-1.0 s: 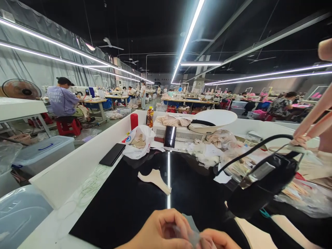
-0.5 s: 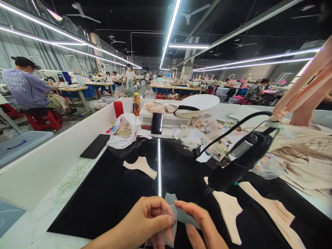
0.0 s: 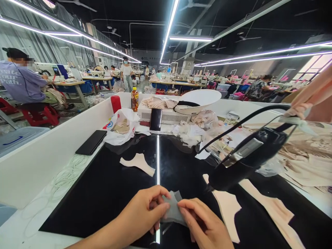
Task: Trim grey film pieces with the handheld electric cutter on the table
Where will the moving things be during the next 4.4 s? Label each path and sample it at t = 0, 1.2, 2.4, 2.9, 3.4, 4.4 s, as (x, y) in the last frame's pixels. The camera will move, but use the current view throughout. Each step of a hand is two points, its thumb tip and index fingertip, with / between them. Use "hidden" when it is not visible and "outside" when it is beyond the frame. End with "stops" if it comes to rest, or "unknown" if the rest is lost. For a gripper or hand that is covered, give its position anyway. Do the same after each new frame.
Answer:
grey translucent film piece: (174, 207) (169, 207) (172, 207) (173, 206) (178, 214) (179, 215)
black handheld electric cutter: (245, 158) (245, 158) (245, 158) (245, 158) (245, 158) (205, 161)
left hand: (170, 205)/(170, 202) (159, 204)/(159, 211) (170, 211)/(175, 208) (174, 213)/(175, 205) (181, 230)/(175, 212) (182, 231)/(173, 212)
right hand: (183, 207)/(177, 207) (178, 208)/(172, 204) (178, 208)/(174, 207) (178, 208)/(173, 205) (241, 184)/(292, 164) (184, 164)/(198, 152)

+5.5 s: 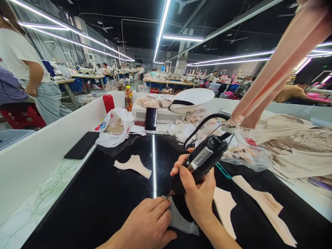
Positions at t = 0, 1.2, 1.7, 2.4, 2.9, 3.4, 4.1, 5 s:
grey translucent film piece: (176, 217) (177, 218) (177, 217) (176, 216) (177, 217) (179, 216) (169, 209) (169, 209)
black handheld electric cutter: (201, 162) (218, 168) (213, 164) (196, 161) (230, 179) (265, 194) (263, 190) (263, 193)
left hand: (181, 236)/(172, 215) (178, 235)/(172, 215) (177, 235)/(172, 216) (181, 238)/(172, 217) (177, 236)/(173, 216) (177, 234)/(174, 215) outside/(198, 229) outside/(194, 225)
right hand: (179, 164)/(191, 154) (195, 169)/(204, 158) (193, 164)/(202, 155) (177, 162)/(186, 154) (208, 179)/(214, 167) (235, 193)/(239, 177) (233, 188)/(240, 175) (233, 191)/(238, 178)

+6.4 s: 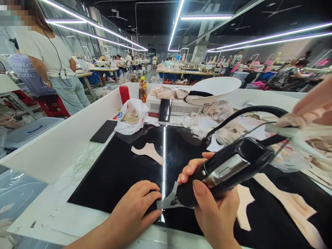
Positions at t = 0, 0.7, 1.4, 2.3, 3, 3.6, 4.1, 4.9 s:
grey translucent film piece: (171, 199) (162, 203) (162, 203) (180, 199) (178, 197) (174, 198) (170, 200) (179, 198)
black handheld electric cutter: (226, 171) (205, 170) (206, 173) (233, 158) (221, 158) (221, 166) (217, 168) (242, 165)
left hand: (156, 210)/(163, 199) (149, 199)/(162, 194) (146, 203)/(163, 197) (170, 209)/(184, 187) (165, 222)/(183, 185) (164, 223)/(184, 182) (166, 227)/(187, 182) (165, 207)/(163, 202)
right hand: (192, 177)/(204, 158) (177, 176)/(185, 159) (177, 177)/(186, 162) (205, 158)/(217, 148) (195, 159)/(206, 150) (193, 169)/(202, 156) (189, 176)/(198, 159) (213, 163)/(223, 153)

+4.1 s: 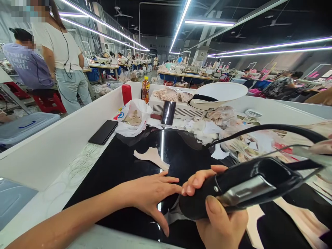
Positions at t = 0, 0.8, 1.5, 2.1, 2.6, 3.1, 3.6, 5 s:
grey translucent film piece: (176, 212) (185, 210) (186, 206) (184, 206) (182, 207) (182, 210) (183, 212) (194, 219)
black handheld electric cutter: (241, 187) (271, 185) (275, 185) (266, 180) (263, 183) (259, 189) (268, 202) outside
left hand: (172, 244)/(194, 193) (170, 220)/(167, 214) (176, 203)/(181, 196) (185, 226)/(192, 198) (185, 247)/(192, 198) (183, 247)/(199, 198) (187, 246)/(200, 199) (184, 215)/(189, 217)
right hand: (207, 193)/(214, 172) (235, 180)/(245, 167) (236, 178)/(250, 168) (230, 178)/(246, 167) (226, 178)/(243, 168) (223, 183)/(237, 173) (231, 199)/(240, 182) (272, 206)/(288, 192)

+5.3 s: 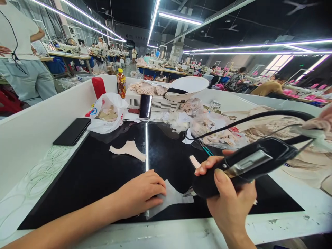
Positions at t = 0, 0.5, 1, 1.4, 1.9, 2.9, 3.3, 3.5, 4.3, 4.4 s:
black handheld electric cutter: (243, 165) (225, 174) (228, 166) (225, 170) (223, 174) (236, 165) (228, 165) (229, 163) (232, 158) (231, 158)
left hand: (160, 202)/(166, 199) (162, 202)/(168, 199) (164, 221)/(175, 201) (164, 222)/(175, 201) (163, 221)/(176, 201) (166, 222)/(177, 194) (165, 224)/(176, 192) stops
right hand: (212, 165)/(223, 155) (197, 175)/(205, 160) (201, 166)/(210, 155) (198, 172)/(207, 158) (196, 179)/(203, 163) (208, 164)/(219, 153) (201, 165)/(211, 154) (204, 162)/(214, 152) (211, 155)/(221, 146) (210, 156)/(220, 147)

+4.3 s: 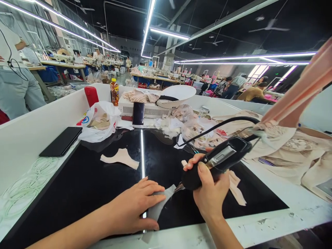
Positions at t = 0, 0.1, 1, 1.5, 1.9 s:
grey translucent film piece: (158, 204) (158, 204) (158, 205) (159, 198) (158, 197)
black handheld electric cutter: (217, 162) (217, 162) (216, 161) (213, 157) (205, 141)
left hand: (156, 235)/(169, 201) (156, 235)/(169, 201) (156, 236)/(168, 202) (152, 196)/(154, 190) (153, 195)/(154, 194)

